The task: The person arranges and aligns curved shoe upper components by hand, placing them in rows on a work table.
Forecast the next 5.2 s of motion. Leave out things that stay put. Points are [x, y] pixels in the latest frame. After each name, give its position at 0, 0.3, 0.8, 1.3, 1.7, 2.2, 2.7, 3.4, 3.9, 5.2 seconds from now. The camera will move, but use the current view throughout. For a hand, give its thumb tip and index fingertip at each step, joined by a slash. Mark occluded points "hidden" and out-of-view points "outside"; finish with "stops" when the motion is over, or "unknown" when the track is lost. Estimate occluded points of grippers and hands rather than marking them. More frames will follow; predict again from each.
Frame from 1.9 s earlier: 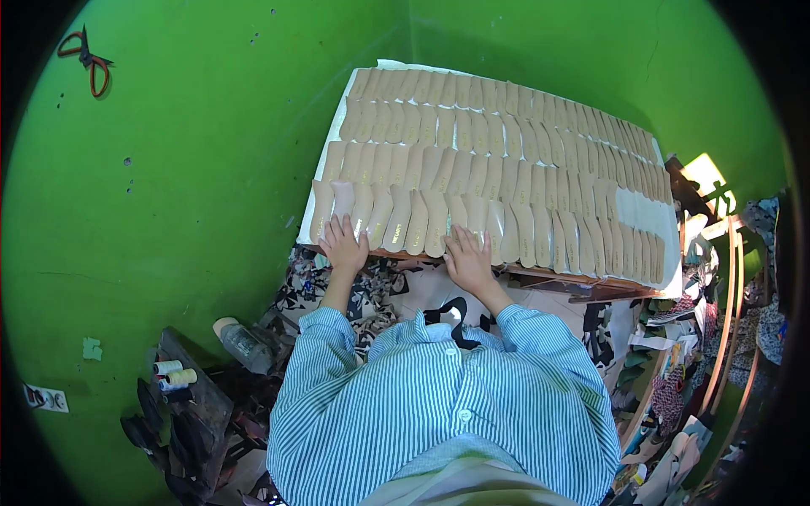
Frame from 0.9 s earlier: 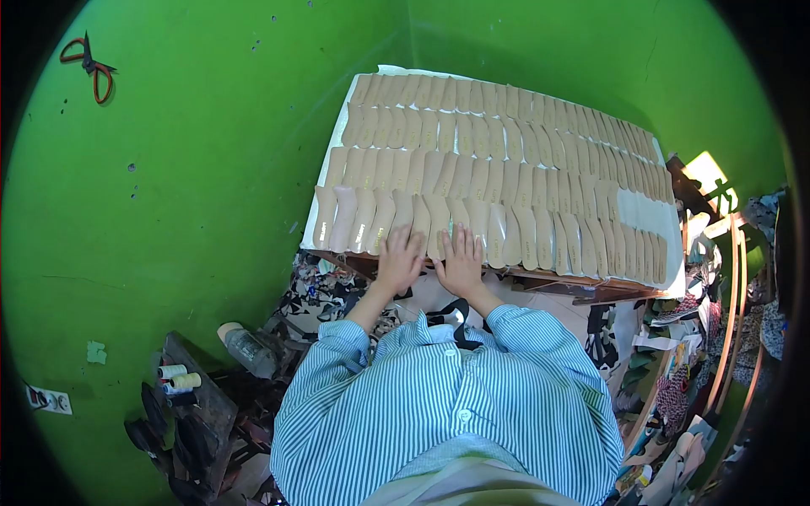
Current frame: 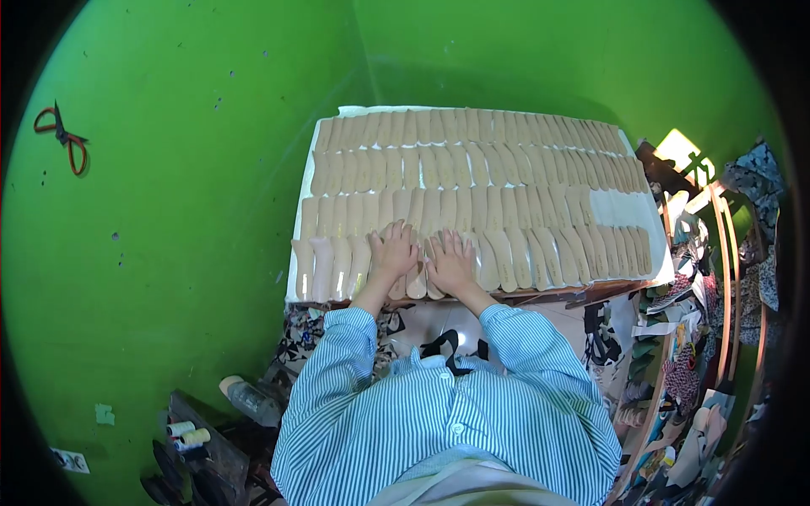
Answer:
left hand: [414, 245]/[408, 226] [415, 239]/[412, 219] [414, 226]/[421, 205] [417, 226]/[421, 205] [419, 226]/[421, 206] [423, 215]/[426, 200] [475, 238]/[479, 222] [464, 287]/[468, 268] [461, 290]/[467, 266] [448, 282]/[445, 258]
right hand: [429, 261]/[435, 236] [432, 228]/[436, 210] [431, 223]/[433, 201] [436, 221]/[436, 201] [436, 222]/[435, 201] [451, 212]/[447, 198] [480, 248]/[481, 228] [465, 290]/[470, 268] [465, 293]/[469, 269] [472, 287]/[468, 268]

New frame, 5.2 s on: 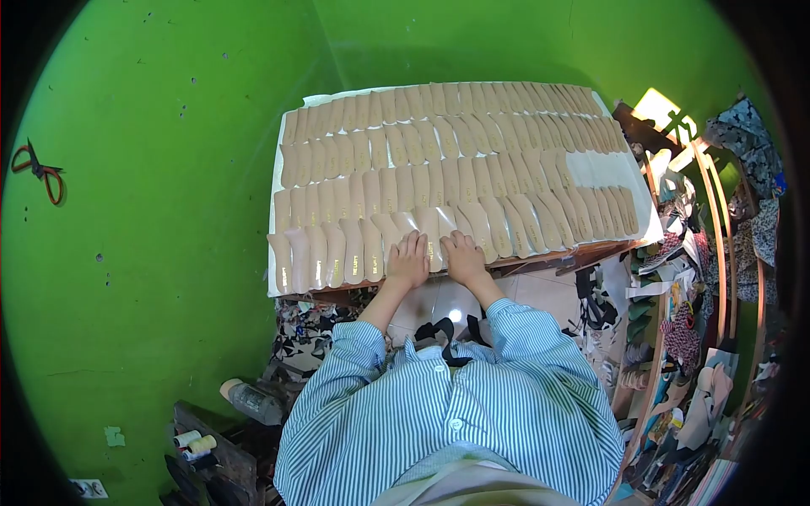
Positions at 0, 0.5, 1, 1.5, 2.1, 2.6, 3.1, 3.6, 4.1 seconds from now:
left hand: [426, 259]/[421, 235] [426, 259]/[420, 235] [426, 258]/[421, 234] [421, 253]/[423, 234] [411, 245]/[420, 235] [420, 241]/[421, 221] [431, 248]/[421, 221] stops
right hand: [450, 261]/[445, 242] [451, 257]/[438, 227] [450, 246]/[436, 226] [451, 246]/[437, 223] [450, 250]/[438, 222] [450, 250]/[439, 217] stops

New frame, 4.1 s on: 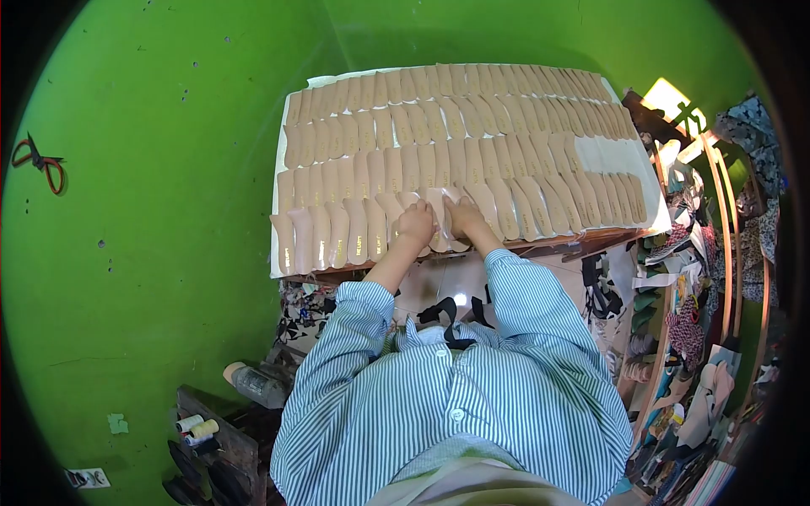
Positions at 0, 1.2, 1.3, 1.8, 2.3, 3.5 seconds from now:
left hand: [438, 229]/[426, 205] [425, 238]/[427, 210] [426, 237]/[426, 211] [433, 231]/[428, 203] [448, 226]/[445, 197] [479, 233]/[482, 207]
right hand: [453, 236]/[443, 194] [454, 226]/[445, 201] [454, 230]/[447, 210] [454, 223]/[454, 199] [477, 202]/[474, 186] [511, 217]/[521, 199]

